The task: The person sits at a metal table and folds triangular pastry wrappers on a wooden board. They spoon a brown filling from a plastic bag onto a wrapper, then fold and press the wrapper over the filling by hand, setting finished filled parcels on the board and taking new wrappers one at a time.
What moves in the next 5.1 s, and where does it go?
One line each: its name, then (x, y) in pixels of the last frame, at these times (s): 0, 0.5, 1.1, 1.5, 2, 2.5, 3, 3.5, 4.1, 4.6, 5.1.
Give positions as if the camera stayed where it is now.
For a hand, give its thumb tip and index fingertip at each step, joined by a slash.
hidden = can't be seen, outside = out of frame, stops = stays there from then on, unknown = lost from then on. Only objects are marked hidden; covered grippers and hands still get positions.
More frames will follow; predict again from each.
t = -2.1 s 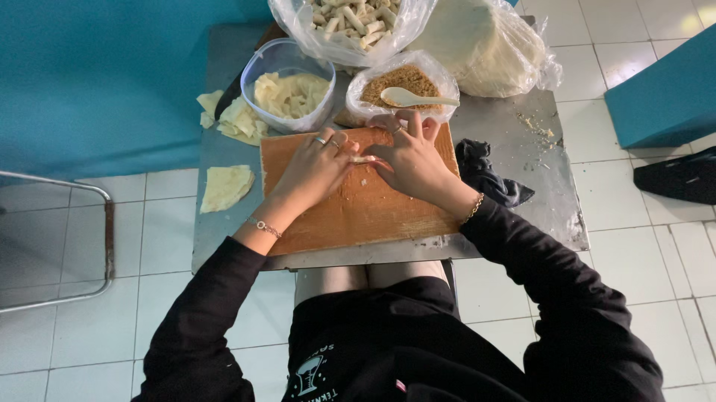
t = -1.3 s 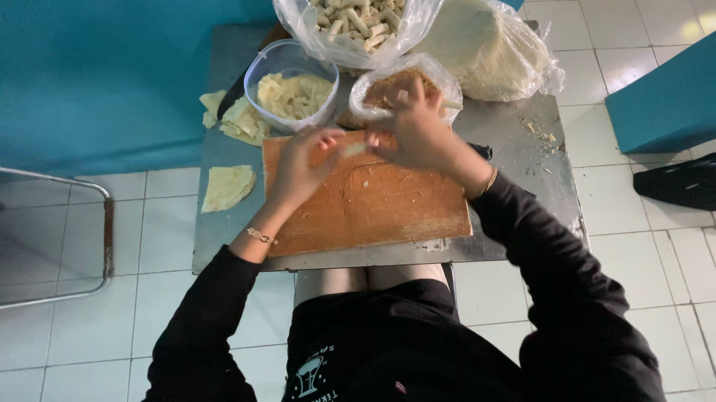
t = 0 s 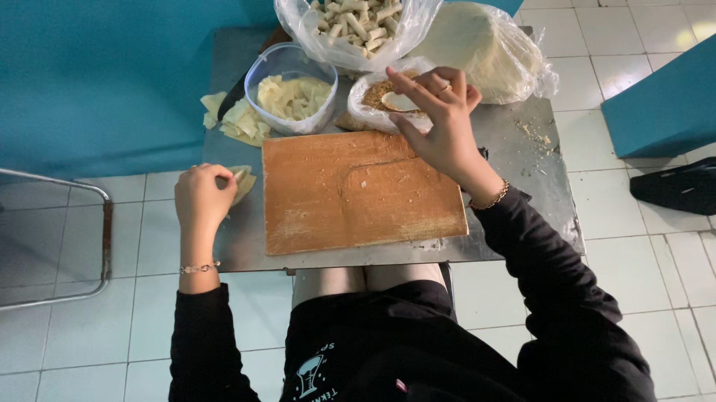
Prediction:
triangular pastry wrapper: (237, 181) (319, 172) (339, 153) (340, 159) (341, 174) (363, 189) (369, 209) (377, 212) (357, 203) stops
triangular pastry wrapper: hidden hidden hidden hidden hidden (403, 141) (412, 141) (394, 150) (344, 186) (355, 187) (363, 176)
left hand: (229, 180)/(226, 178) (299, 169)/(295, 163) (331, 174)/(346, 169) (354, 189)/(355, 178) (342, 188)/(346, 181) (351, 200)/(355, 191) (373, 243)/(327, 209) (372, 224)/(368, 209) (316, 198)/(341, 180) (324, 212)/(357, 189) (327, 201)/(341, 200)
right hand: (390, 119)/(390, 72) (332, 181)/(326, 147) (367, 181)/(362, 167) (361, 185)/(360, 173) (363, 189)/(364, 181) (420, 130)/(415, 132) (422, 134)/(423, 128) (407, 145)/(409, 137) (364, 214)/(361, 194) (356, 212)/(359, 197) (378, 179)/(382, 175)

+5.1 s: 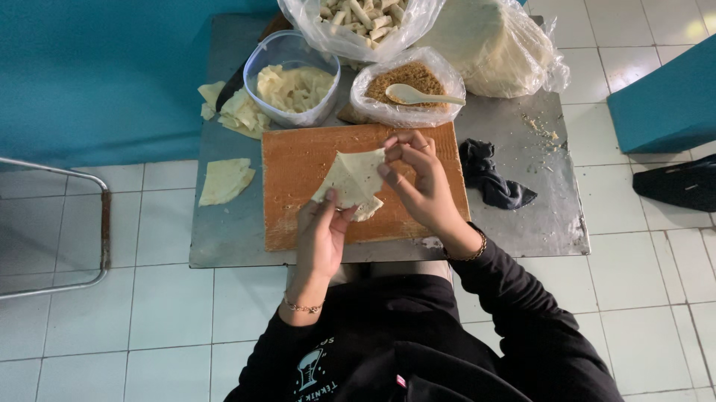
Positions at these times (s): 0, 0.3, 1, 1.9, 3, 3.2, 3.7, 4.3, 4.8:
triangular pastry wrapper: (365, 170) (412, 146) (390, 174) (406, 168) (410, 179) stops
triangular pastry wrapper: (339, 188) (326, 184) (312, 184) (295, 184) stops
white plastic spoon: (416, 95) (416, 95) (416, 95) (416, 95) (413, 95) (412, 100) (434, 75) (433, 83) (398, 161)
left hand: (327, 194)/(342, 194) (311, 190)/(321, 180) (306, 178)/(305, 175) (361, 226)/(362, 201) (390, 235)/(383, 202) (391, 238)/(385, 202) (390, 238)/(384, 202) (340, 213)/(325, 205) (344, 211)/(339, 207)
right hand: (380, 173)/(384, 169) (421, 138)/(418, 141) (407, 170)/(411, 156) (420, 165)/(423, 159) (436, 107)/(445, 96) (436, 106)/(445, 98) (465, 72)/(462, 73) (465, 76)/(469, 74) (434, 153)/(429, 148)

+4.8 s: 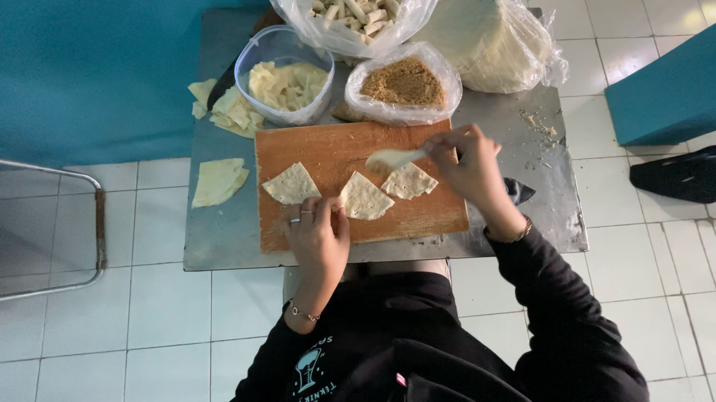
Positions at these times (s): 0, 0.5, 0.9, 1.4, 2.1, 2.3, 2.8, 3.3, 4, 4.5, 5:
white plastic spoon: (395, 159) (374, 185) (369, 188) (370, 191) (422, 108) (427, 84) (428, 83) (429, 146) (425, 168) stops
left hand: (341, 209)/(336, 205) (347, 209)/(339, 201) (343, 210)/(338, 200) (345, 208)/(340, 200) (361, 213)/(346, 197) (360, 208)/(344, 195) (361, 200)/(357, 195) (375, 202)/(372, 192) (399, 204)/(401, 174) (403, 206)/(405, 176) (408, 206)/(410, 183)
right hand: (431, 149)/(426, 144) (401, 180)/(399, 172) (407, 191)/(400, 184) (402, 195)/(399, 187) (464, 115)/(461, 114) (454, 79)/(453, 80) (462, 79)/(464, 75) (463, 142)/(463, 134) (449, 165)/(449, 158) stops

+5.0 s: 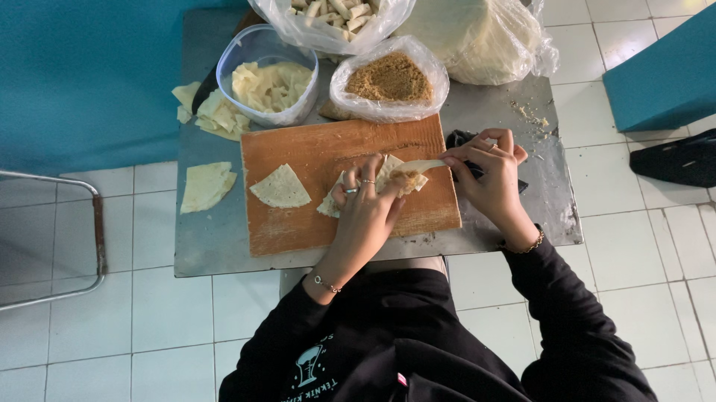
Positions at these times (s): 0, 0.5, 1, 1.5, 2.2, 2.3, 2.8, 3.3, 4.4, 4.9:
white plastic spoon: (420, 165) (419, 157) (422, 85) (405, 77) (408, 73) (399, 80) (304, 167) (298, 172) (295, 177) (293, 179)
left hand: (403, 202)/(404, 179) (391, 203)/(391, 178) (365, 202)/(355, 184) (275, 192)/(263, 181) (280, 195)/(272, 190) (285, 193)/(273, 183) (267, 195)/(272, 180) (280, 200)/(286, 177) (271, 205)/(279, 186) (277, 207)/(282, 186)
right hand: (445, 161)/(445, 154) (454, 151)/(450, 146) (459, 82)/(462, 78) (432, 66)/(434, 68) (443, 67)/(444, 67) (435, 73)/(433, 72) (331, 155)/(332, 151) (327, 168)/(326, 163) (331, 180)/(325, 170) (335, 193)/(321, 179)

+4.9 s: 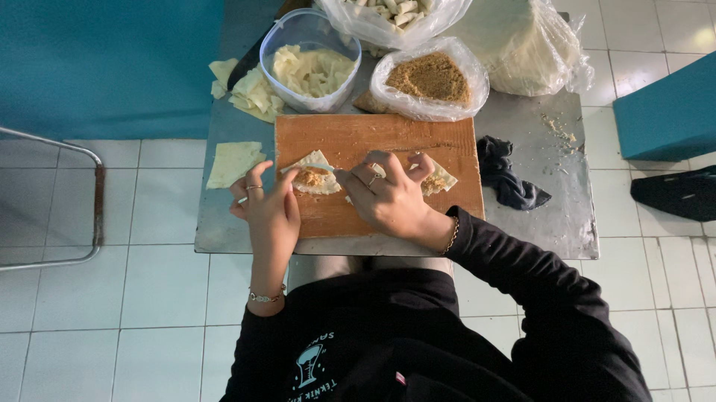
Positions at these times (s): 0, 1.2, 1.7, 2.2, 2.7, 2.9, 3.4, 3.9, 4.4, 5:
white plastic spoon: (317, 168) (439, 84) stops
left hand: (290, 195)/(298, 175) (297, 185)/(299, 175) (317, 166)/(308, 169) (312, 169)/(308, 167) (312, 170)/(308, 168) (312, 169)/(309, 167) (358, 196)/(363, 184) (359, 196)/(364, 183) (361, 197)/(363, 185) (412, 203)/(405, 181)
right hand: (353, 187)/(341, 171) (472, 90)/(473, 88) (412, 73)/(400, 56) (324, 72)/(306, 33) (315, 62)/(314, 32) (328, 54)/(325, 34) (398, 170)/(380, 147) (399, 170)/(381, 152) (439, 156)/(420, 142) (446, 166)/(422, 150)

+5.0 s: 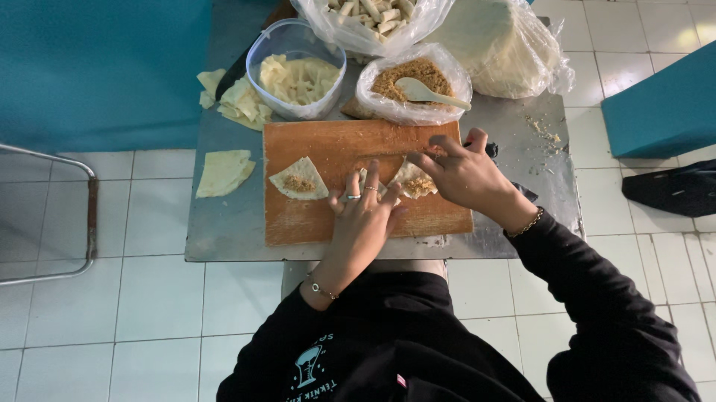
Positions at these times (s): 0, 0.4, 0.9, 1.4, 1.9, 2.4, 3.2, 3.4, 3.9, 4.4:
right hand: (437, 169)/(413, 154) (440, 163)/(419, 145) (440, 171)/(419, 160) (439, 174)/(416, 158) (448, 173)/(427, 153) (448, 170)/(427, 143) (452, 179)/(431, 150) (454, 175)/(439, 146) (451, 183)/(439, 143) (444, 190)/(434, 146)

